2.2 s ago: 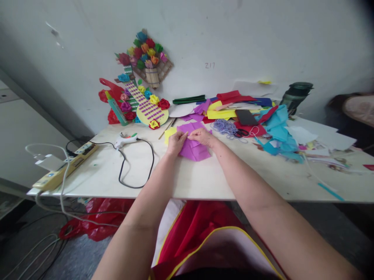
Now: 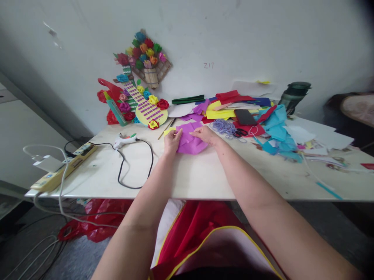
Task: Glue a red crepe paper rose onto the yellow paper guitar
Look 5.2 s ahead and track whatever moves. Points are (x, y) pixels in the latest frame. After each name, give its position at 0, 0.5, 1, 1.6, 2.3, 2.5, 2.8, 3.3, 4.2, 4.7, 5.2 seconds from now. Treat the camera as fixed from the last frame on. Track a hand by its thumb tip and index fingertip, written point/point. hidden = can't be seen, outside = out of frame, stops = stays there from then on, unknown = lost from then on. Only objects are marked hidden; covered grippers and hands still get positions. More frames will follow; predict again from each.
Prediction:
purple crepe paper sheet: (191, 139) (184, 134) (186, 132) (188, 134) (188, 134) (188, 134) (187, 133) (188, 134) (189, 134) (189, 135) (188, 137)
left hand: (182, 130)/(179, 136) (168, 126)/(169, 135) unknown
right hand: (188, 134)/(199, 137) (196, 120)/(192, 133) (187, 132)/(191, 133) (190, 132)/(194, 133) (190, 132)/(194, 132) (190, 132)/(193, 132) (189, 130)/(193, 133) (187, 134)/(189, 131) (187, 135)/(190, 133) (187, 135)/(189, 133) (187, 139)/(189, 134)

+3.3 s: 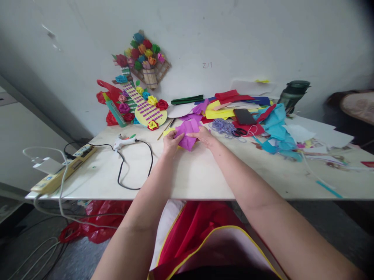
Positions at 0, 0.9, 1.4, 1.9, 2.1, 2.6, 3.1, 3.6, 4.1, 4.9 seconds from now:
left hand: (185, 134)/(182, 133) (184, 132)/(181, 138) (187, 134)/(183, 136) (184, 133)/(180, 138) (182, 132)/(178, 137) (181, 133)/(178, 138) (180, 134)/(180, 132) (179, 134)/(179, 131) (177, 129)/(181, 133) (181, 130)/(179, 137)
right hand: (186, 134)/(188, 131) (186, 135)/(189, 133) (187, 136)/(188, 133) (186, 139)/(189, 135) (189, 130)/(193, 134) (189, 133)/(193, 134) (192, 133)/(189, 130) (194, 132)/(189, 133) (188, 134)/(188, 133) (186, 134)/(185, 129)

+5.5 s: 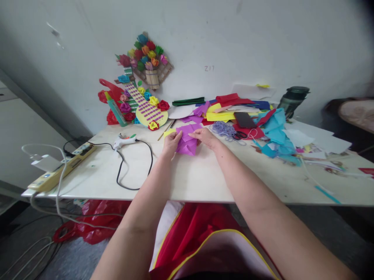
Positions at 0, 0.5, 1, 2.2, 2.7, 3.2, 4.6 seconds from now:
left hand: (183, 132)/(180, 139) (183, 132)/(179, 139) (185, 133)/(181, 140) (190, 142)/(187, 139) (192, 144)/(186, 143) (193, 146)/(183, 146) (191, 142)/(187, 142)

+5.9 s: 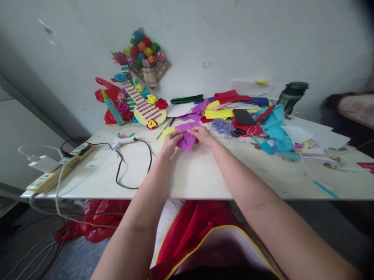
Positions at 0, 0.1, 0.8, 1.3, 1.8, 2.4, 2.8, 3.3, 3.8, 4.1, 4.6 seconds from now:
right hand: (186, 130)/(192, 135) (185, 130)/(192, 135) (187, 134)/(186, 128) (190, 129)/(190, 129) (185, 136)/(188, 136) (185, 137)/(187, 138) (185, 136)/(187, 138) (185, 136)/(186, 136) (192, 133)/(185, 130) (189, 137)/(181, 132) (184, 139)/(184, 139)

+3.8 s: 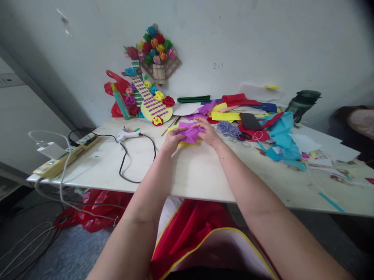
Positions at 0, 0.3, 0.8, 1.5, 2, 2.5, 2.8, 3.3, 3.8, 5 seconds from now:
left hand: (186, 137)/(188, 129) (184, 136)/(186, 128) (185, 137)/(187, 130) (189, 133)/(190, 133) (187, 132)/(186, 133) (187, 133)/(187, 133) (189, 133)/(189, 133) (188, 133)/(188, 132) (188, 133)/(186, 124) (191, 135)/(182, 121)
right hand: (198, 133)/(191, 129) (195, 136)/(187, 131) (190, 138)/(189, 138) (188, 137)/(193, 136) (199, 123)/(200, 126) (193, 129)/(195, 130) (192, 132)/(194, 133) (192, 133)/(195, 134) stops

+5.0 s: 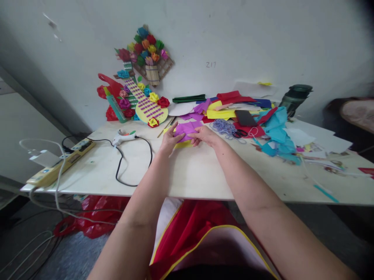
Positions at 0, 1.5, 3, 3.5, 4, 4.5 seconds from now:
left hand: (186, 135)/(177, 122) (185, 133)/(181, 124) (182, 127)/(184, 138) (173, 123)/(176, 136) (190, 137)/(184, 138) (188, 136)/(184, 138)
right hand: (185, 133)/(191, 136) (187, 134)/(199, 133) (189, 129)/(191, 129) (189, 130)/(192, 130) unknown

